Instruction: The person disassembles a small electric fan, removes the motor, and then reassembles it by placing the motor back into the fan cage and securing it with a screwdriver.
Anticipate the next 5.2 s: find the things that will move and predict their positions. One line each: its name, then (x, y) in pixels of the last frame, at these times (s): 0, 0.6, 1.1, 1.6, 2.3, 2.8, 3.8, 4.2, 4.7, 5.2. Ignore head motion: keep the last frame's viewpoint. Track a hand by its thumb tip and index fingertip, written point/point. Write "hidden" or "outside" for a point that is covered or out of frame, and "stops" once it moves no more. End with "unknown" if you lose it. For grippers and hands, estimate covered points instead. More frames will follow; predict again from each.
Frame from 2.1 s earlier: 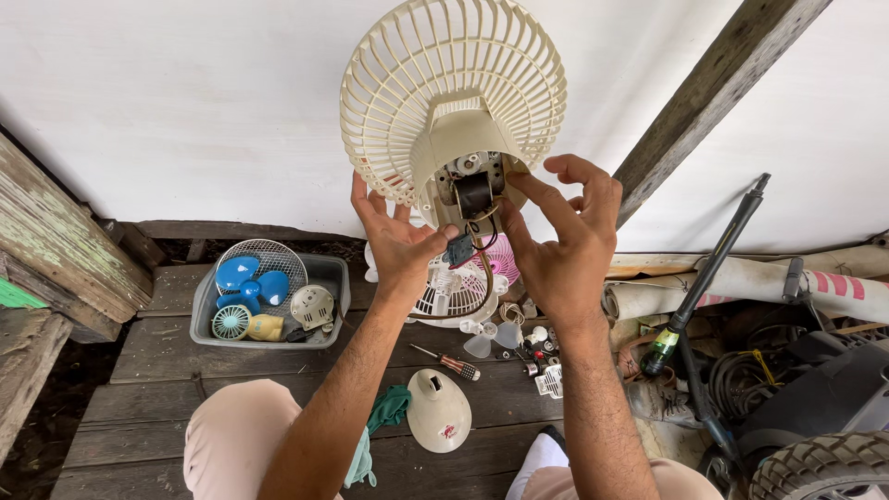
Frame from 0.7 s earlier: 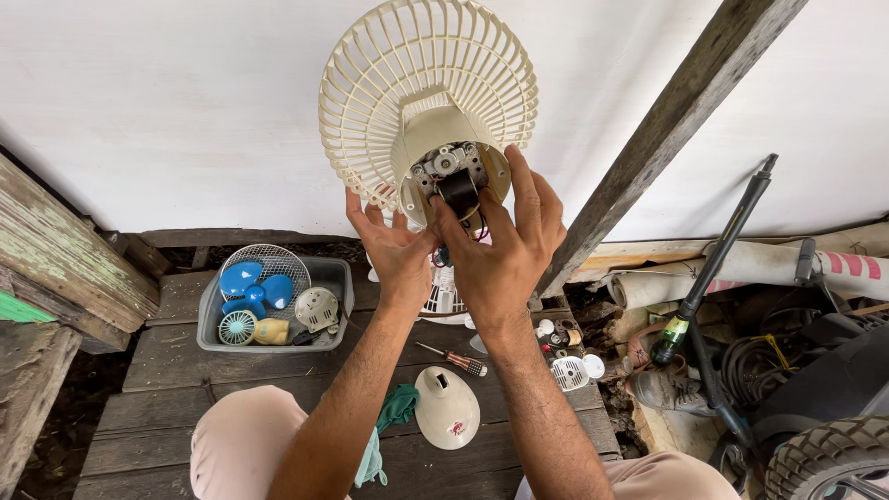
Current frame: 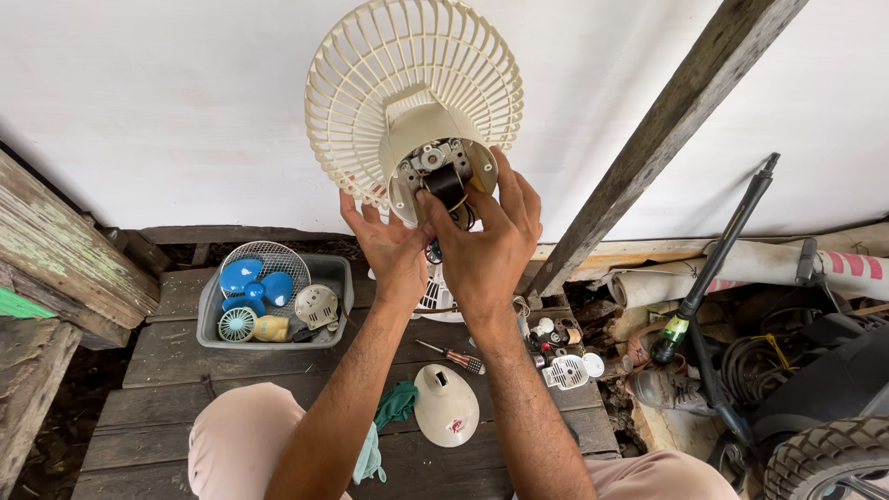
cream fan cage with motor: (420, 117) (415, 116) (414, 115) (412, 113) (415, 114) (412, 111) (382, 107) (352, 106) (370, 106) (377, 109)
left hand: (434, 224)/(350, 180) (431, 222)/(346, 175) (432, 222)/(344, 180) (431, 220)/(346, 182) (430, 220)/(347, 176) (428, 217)/(342, 177) (405, 220)/(347, 173) (385, 221)/(335, 170) (396, 215)/(320, 174) (405, 213)/(320, 169)
right hand: (425, 201)/(459, 186) (429, 195)/(463, 173) (426, 195)/(460, 179) (424, 190)/(456, 179) (421, 194)/(448, 181) (418, 191)/(476, 156) (388, 206)/(437, 169) (364, 209)/(410, 170) (373, 190)/(421, 139) (385, 185)/(431, 136)

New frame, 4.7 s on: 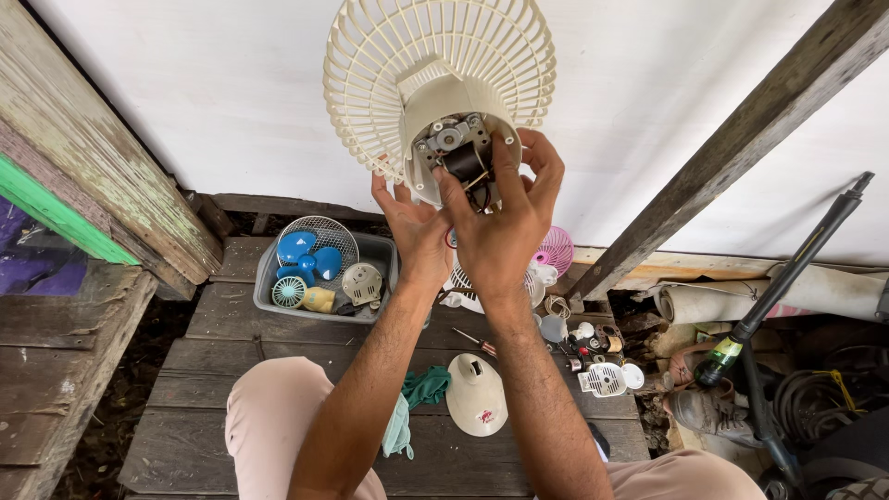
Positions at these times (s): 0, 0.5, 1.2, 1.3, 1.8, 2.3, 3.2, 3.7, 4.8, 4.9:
cream fan cage with motor: (443, 97) (450, 100) (460, 105) (458, 104) (468, 116) (488, 125) (487, 138) (485, 143) (477, 142) (476, 143)
left hand: (456, 206)/(386, 161) (465, 206)/(387, 157) (463, 212)/(386, 153) (467, 211)/(384, 155) (471, 214)/(393, 163) (479, 223)/(408, 162) (470, 200)/(407, 158) (470, 205)/(401, 160) (460, 191)/(384, 171) (459, 193)/(382, 171)
right hand: (439, 179)/(492, 132) (451, 175)/(503, 129) (459, 179)/(502, 137) (460, 175)/(503, 138) (553, 178)/(583, 171) (527, 183)/(586, 130) (519, 201)/(576, 165) (515, 203)/(572, 166) (520, 197)/(566, 169) (520, 202)/(565, 171)

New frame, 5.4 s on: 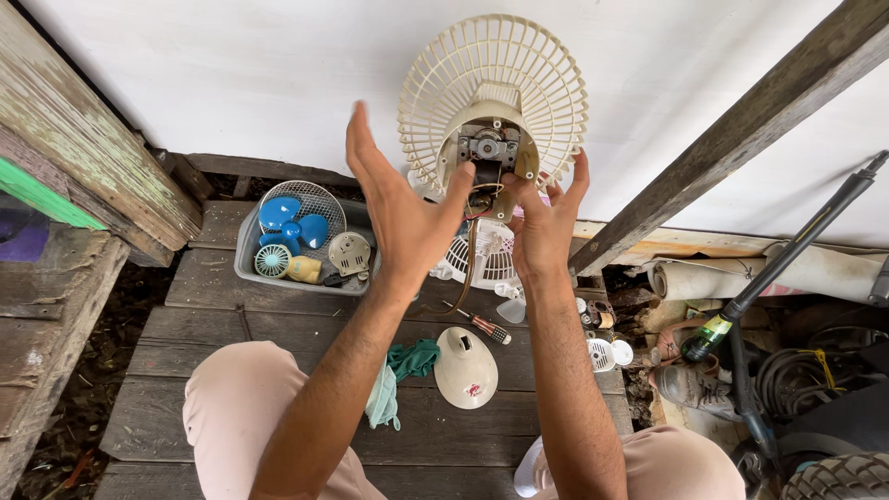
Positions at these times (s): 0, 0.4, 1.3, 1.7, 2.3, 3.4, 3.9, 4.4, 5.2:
cream fan cage with motor: (492, 117) (497, 110) (535, 46) (530, 54) (510, 64) (494, 79) (489, 90) (491, 98) (408, 240)
left hand: (470, 169)/(374, 115) (501, 186)/(491, 126) (531, 145)/(524, 90) (525, 148)/(524, 100) (533, 143)/(530, 93) (523, 163)/(508, 109) (500, 162)/(502, 113) (499, 183)/(480, 108) (400, 271)/(380, 223)
right hand: (514, 184)/(579, 158) (511, 175)/(574, 158) (525, 147)/(632, 101) (524, 154)/(622, 111) (540, 150)/(583, 130) (520, 165)/(575, 143) (516, 167)/(563, 145) (508, 171)/(572, 146) (441, 272)/(473, 249)

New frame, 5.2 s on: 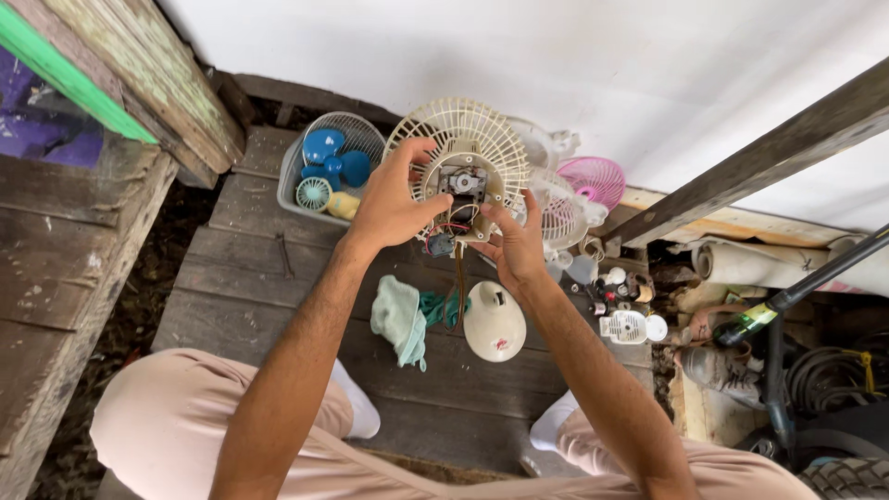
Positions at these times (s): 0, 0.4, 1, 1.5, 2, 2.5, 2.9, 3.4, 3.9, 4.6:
cream fan cage with motor: (457, 169) (417, 241) (423, 268) (422, 263) (408, 278) (391, 292) (389, 281) stops
light mint cloth: (399, 319) (399, 319) (399, 319) (398, 331) (342, 302) (305, 288) stops
dark teal cloth: (442, 308) hidden hidden hidden hidden hidden hidden hidden (438, 306) (436, 291)
left hand: (447, 203)/(431, 146) (409, 265)/(406, 226) (371, 291)/(370, 292) (408, 323)/(384, 277) (317, 283)/(318, 274) (330, 257)/(316, 243) (379, 276)/(373, 257) (395, 301)/(385, 261) stops
right hand: (488, 211)/(522, 191) (443, 265)/(473, 252) (453, 281)/(473, 266) (451, 277)/(473, 259) (439, 287)/(460, 263) (414, 294)/(436, 275) (411, 287)/(435, 271) (411, 280)/(437, 272) (444, 310)/(444, 301) (451, 269)/(452, 285)

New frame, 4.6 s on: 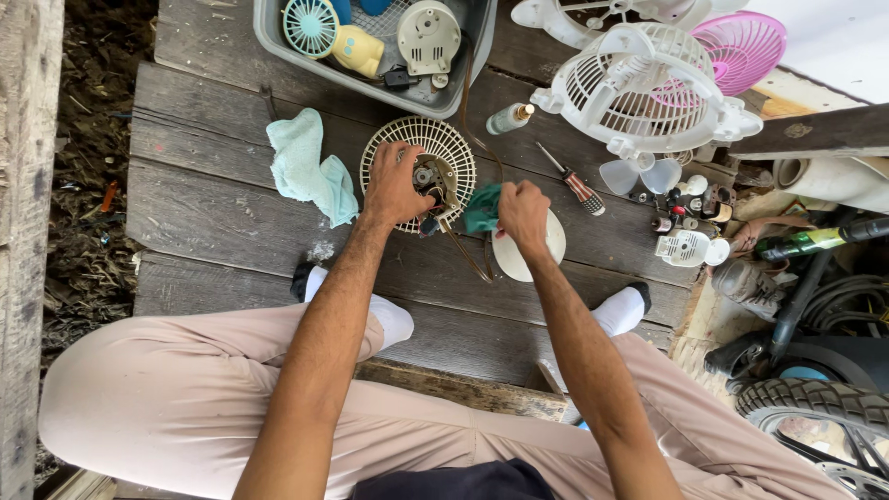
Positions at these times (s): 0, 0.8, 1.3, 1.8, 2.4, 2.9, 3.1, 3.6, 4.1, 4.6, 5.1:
dark teal cloth: (485, 208) (454, 151) (476, 180) (492, 163) stops
cream vented motor cover: (428, 36) (428, 36) (428, 36) (428, 36) (431, 37) (436, 13) (439, 1) outside (437, 32) (434, 21) (418, 22)
yellow and mint handheld fan: (333, 36) (333, 36) (333, 36) (333, 36) (333, 36) (333, 36) (333, 36) (340, 39) (350, 48) (351, 58) (348, 38)
black power plug: (399, 79) (399, 79) (399, 79) (399, 79) (399, 79) (399, 79) (397, 64) (393, 24) (373, 20) (388, 29) (403, 39)
left hand: (430, 205)/(419, 152) (426, 203)/(415, 150) (420, 207)/(411, 154) (416, 171)/(406, 148) (405, 91)/(407, 83) (403, 91)/(396, 72) (414, 111)/(409, 86) (409, 49)/(403, 35) (396, 40)/(380, 27) (407, 103)/(401, 60) (391, 63)/(385, 27)
right hand: (510, 183)/(506, 203) (441, 168)/(449, 155) (491, 195)/(504, 191) (450, 94)/(447, 82) (431, 62)/(405, 46) (458, 14)/(429, 1) (461, 0)/outside outside (434, 52)/(435, 44) (426, 60)/(431, 50) (422, 51)/(424, 44)

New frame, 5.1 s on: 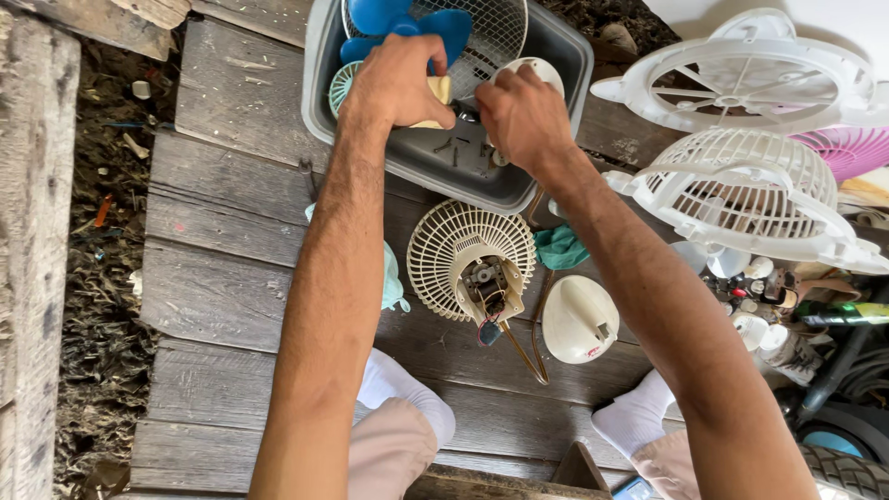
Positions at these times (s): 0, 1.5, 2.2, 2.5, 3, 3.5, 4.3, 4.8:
black power plug: (468, 110) (458, 162) (458, 162) (458, 162) (458, 162) (458, 162) hidden hidden
left hand: (443, 123)/(435, 72) (431, 89)/(402, 44) (456, 100)/(427, 57) (462, 112)/(437, 55) (467, 118)/(472, 110) (451, 135)/(447, 136) (457, 124)/(456, 117) (449, 136)/(453, 128)
right hand: (483, 107)/(484, 96) (482, 168)/(461, 156) (481, 169)/(493, 160) (506, 154)/(514, 134) (513, 143)/(512, 126) (508, 144)/(500, 142) (465, 144)/(463, 130) (460, 155)/(470, 142)

